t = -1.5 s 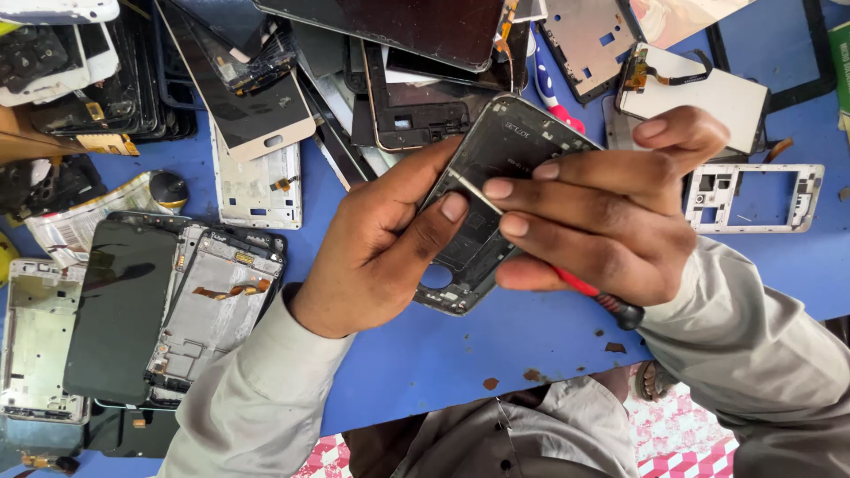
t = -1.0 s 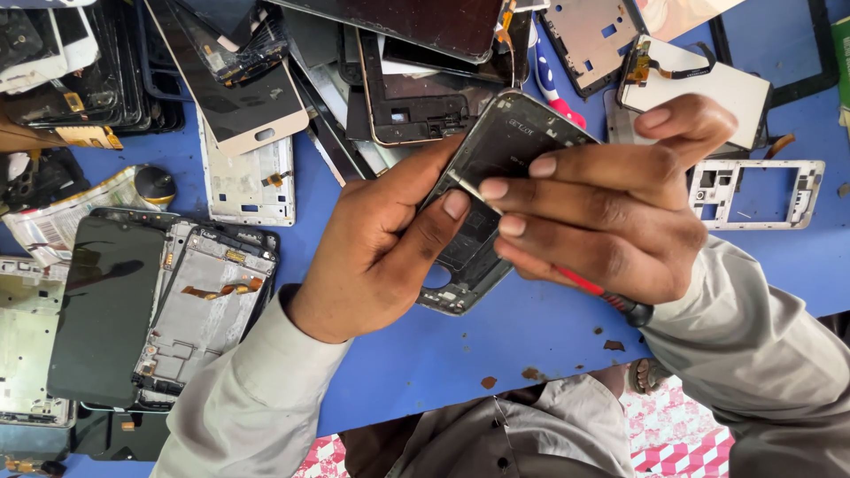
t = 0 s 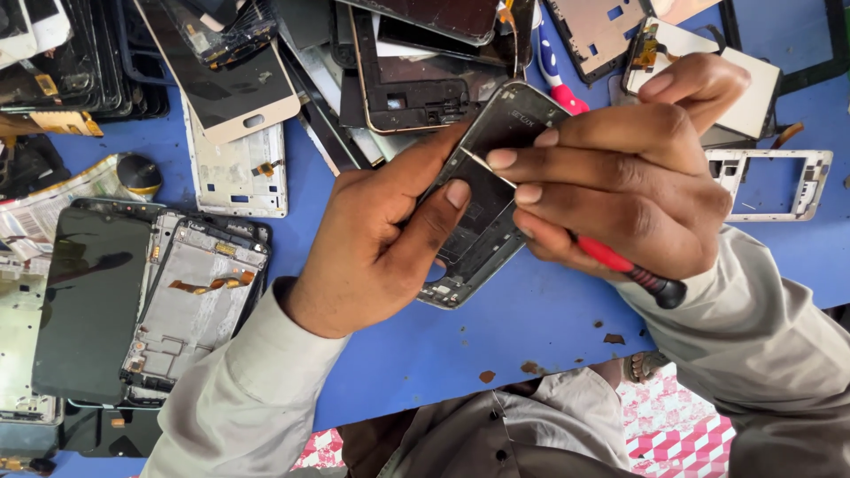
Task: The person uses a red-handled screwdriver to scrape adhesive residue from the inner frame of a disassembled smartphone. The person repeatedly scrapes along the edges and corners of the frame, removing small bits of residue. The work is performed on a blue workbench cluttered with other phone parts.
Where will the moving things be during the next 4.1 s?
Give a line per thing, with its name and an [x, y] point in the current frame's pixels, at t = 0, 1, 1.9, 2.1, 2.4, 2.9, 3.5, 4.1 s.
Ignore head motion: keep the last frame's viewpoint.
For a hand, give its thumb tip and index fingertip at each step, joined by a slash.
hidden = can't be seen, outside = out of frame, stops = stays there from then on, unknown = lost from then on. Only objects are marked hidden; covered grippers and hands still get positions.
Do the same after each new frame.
black smartphone back frame: [486, 202] [489, 210] [489, 210] [483, 214] [484, 211] [487, 213] [471, 246] [468, 247]
red-handled screwdriver: [594, 248] [592, 279] [579, 294] [595, 270] [606, 259] [617, 248] [594, 270] [582, 268]
left hand: [456, 192]/[475, 125] [471, 188]/[490, 121] [472, 196]/[494, 129] [466, 191]/[487, 132] [463, 189]/[485, 130] [462, 193]/[481, 139] [471, 197]/[479, 180] [460, 192]/[467, 178]
right hand: [489, 198]/[495, 194] [500, 228]/[515, 223] [489, 267]/[486, 217] [501, 236]/[495, 195] [507, 212]/[509, 169] [517, 205]/[524, 167] [483, 233]/[483, 202] [486, 220]/[473, 191]

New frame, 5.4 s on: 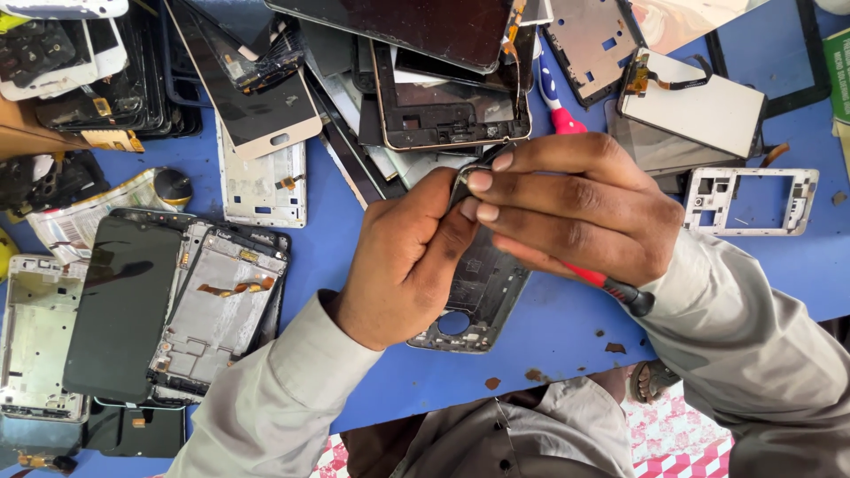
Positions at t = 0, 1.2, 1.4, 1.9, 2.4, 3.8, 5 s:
black smartphone back frame: [475, 259] [479, 256] [473, 254] [477, 249] [478, 245] [475, 242] [462, 266]
red-handled screwdriver: [582, 274] [575, 282] [561, 286] [564, 285] [568, 284] [608, 228] [541, 321]
left hand: [470, 205]/[477, 209] [467, 202]/[467, 199] [466, 198]/[460, 198] [462, 195]/[460, 198] [463, 190]/[462, 197] [445, 198]/[448, 191] [316, 282]/[501, 193]
right hand: [496, 231]/[485, 207] [483, 221]/[476, 201] [483, 212]/[473, 195] [492, 191]/[490, 182] [498, 196]/[499, 188] [525, 202]/[559, 150] [485, 289]/[502, 268]

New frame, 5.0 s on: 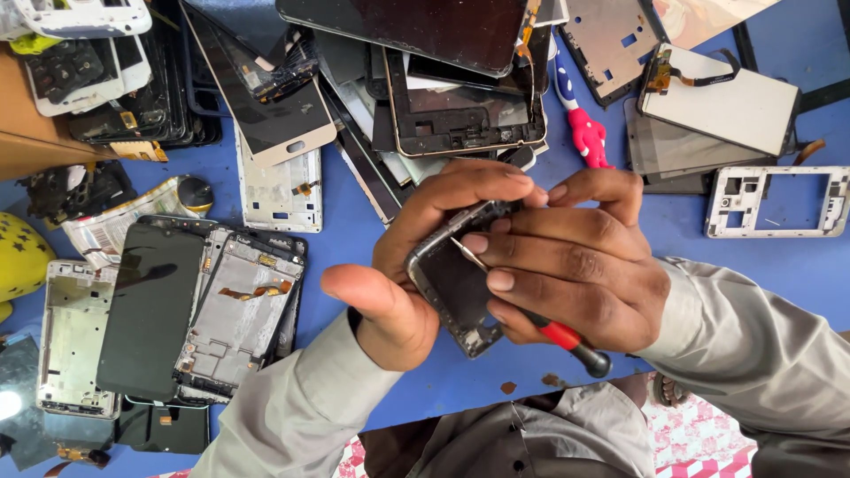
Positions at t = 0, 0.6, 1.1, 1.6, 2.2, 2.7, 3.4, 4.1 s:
black smartphone back frame: [467, 276] [469, 288] [464, 303] [476, 323] stops
red-handled screwdriver: [550, 331] [558, 334] [586, 321] [609, 275] [607, 270] [609, 270] [609, 274] [613, 267]
left hand: [319, 294]/[510, 199] [343, 287]/[527, 210] [363, 276]/[536, 228] [504, 277]/[529, 243] [501, 273]/[540, 239] [509, 280]/[545, 245] [514, 288]/[531, 241] [506, 278]/[535, 244]
right hand: [493, 296]/[510, 276] [491, 295]/[502, 285] [503, 319]/[503, 286] [522, 287]/[512, 248] [535, 296]/[510, 253] [534, 295]/[508, 252] [535, 313]/[502, 252] [544, 293]/[511, 245]

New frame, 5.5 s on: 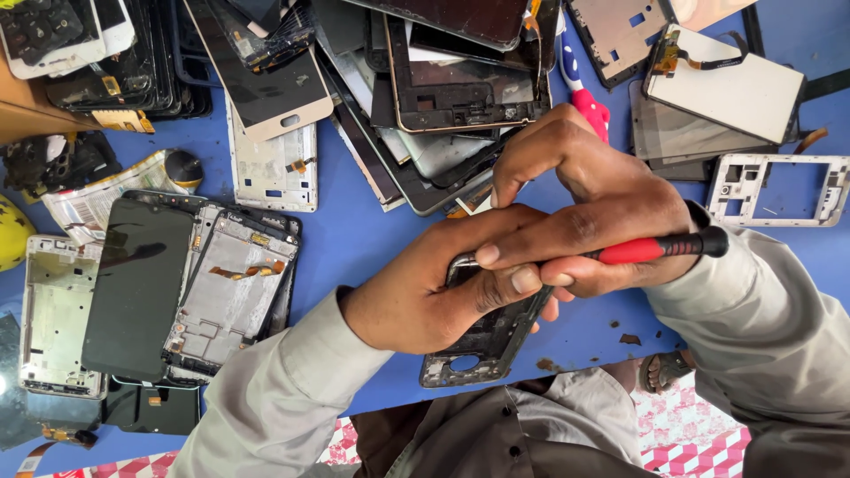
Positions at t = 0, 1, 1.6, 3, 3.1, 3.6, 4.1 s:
black smartphone back frame: [483, 323] [473, 346] [461, 308] [466, 311] [466, 309] [463, 310] [456, 306]
red-handled screwdriver: [619, 252] [613, 247] [638, 295] [613, 264] stops
left hand: [535, 286]/[559, 266] [537, 353]/[546, 292] [350, 237]/[537, 224] [406, 206]/[534, 236] [402, 199]/[528, 230] [420, 209]/[525, 214] [422, 184]/[525, 231]
right hand: [557, 289]/[502, 255] [549, 299]/[492, 264] [545, 311]/[523, 245] [502, 246]/[502, 238] [509, 244]/[508, 239] [506, 244]/[503, 243] [505, 251]/[500, 238]

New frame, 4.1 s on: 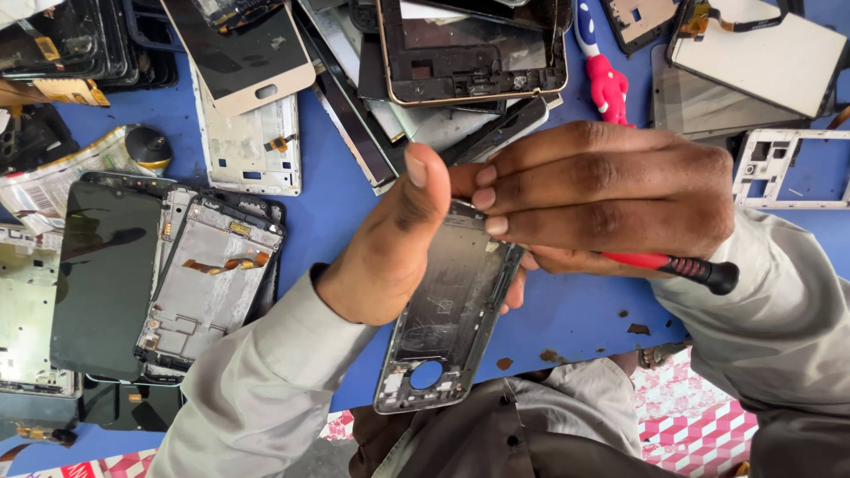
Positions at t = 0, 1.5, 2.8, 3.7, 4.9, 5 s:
black smartphone back frame: [449, 303] [458, 308] [462, 308] stops
red-handled screwdriver: [631, 260] [654, 252] [659, 259] [655, 252] [662, 253] [668, 249]
left hand: [406, 164]/[528, 213] [393, 205]/[530, 239] [390, 197]/[545, 246] [407, 214]/[525, 270] [396, 216]/[531, 262] [395, 209]/[532, 266]
right hand: [506, 238]/[500, 225] [516, 239]/[515, 227] [531, 254]/[532, 238] [527, 243]/[524, 239] [535, 258]/[529, 244] [540, 261]/[539, 243]

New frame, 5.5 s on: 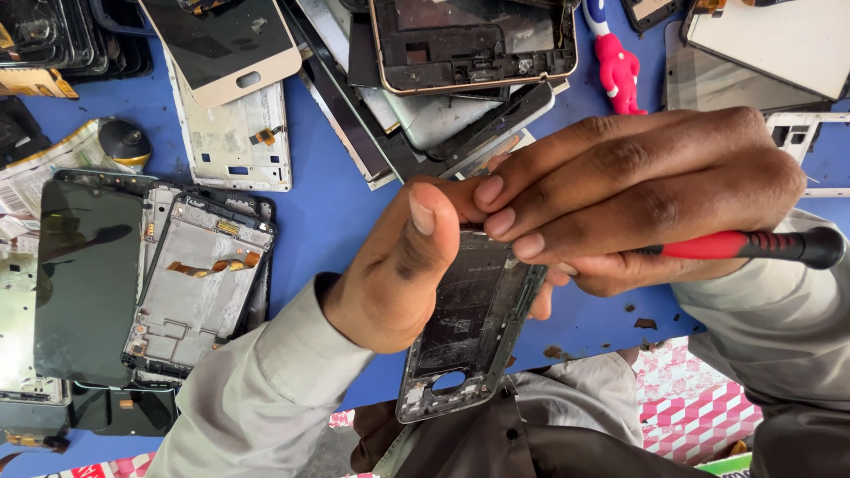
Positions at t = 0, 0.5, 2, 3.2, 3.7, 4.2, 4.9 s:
left hand: [402, 216]/[541, 269] [413, 218]/[533, 246] [395, 206]/[546, 256] [397, 201]/[543, 255] [398, 187]/[546, 246] [406, 194]/[543, 262] [404, 191]/[544, 257]

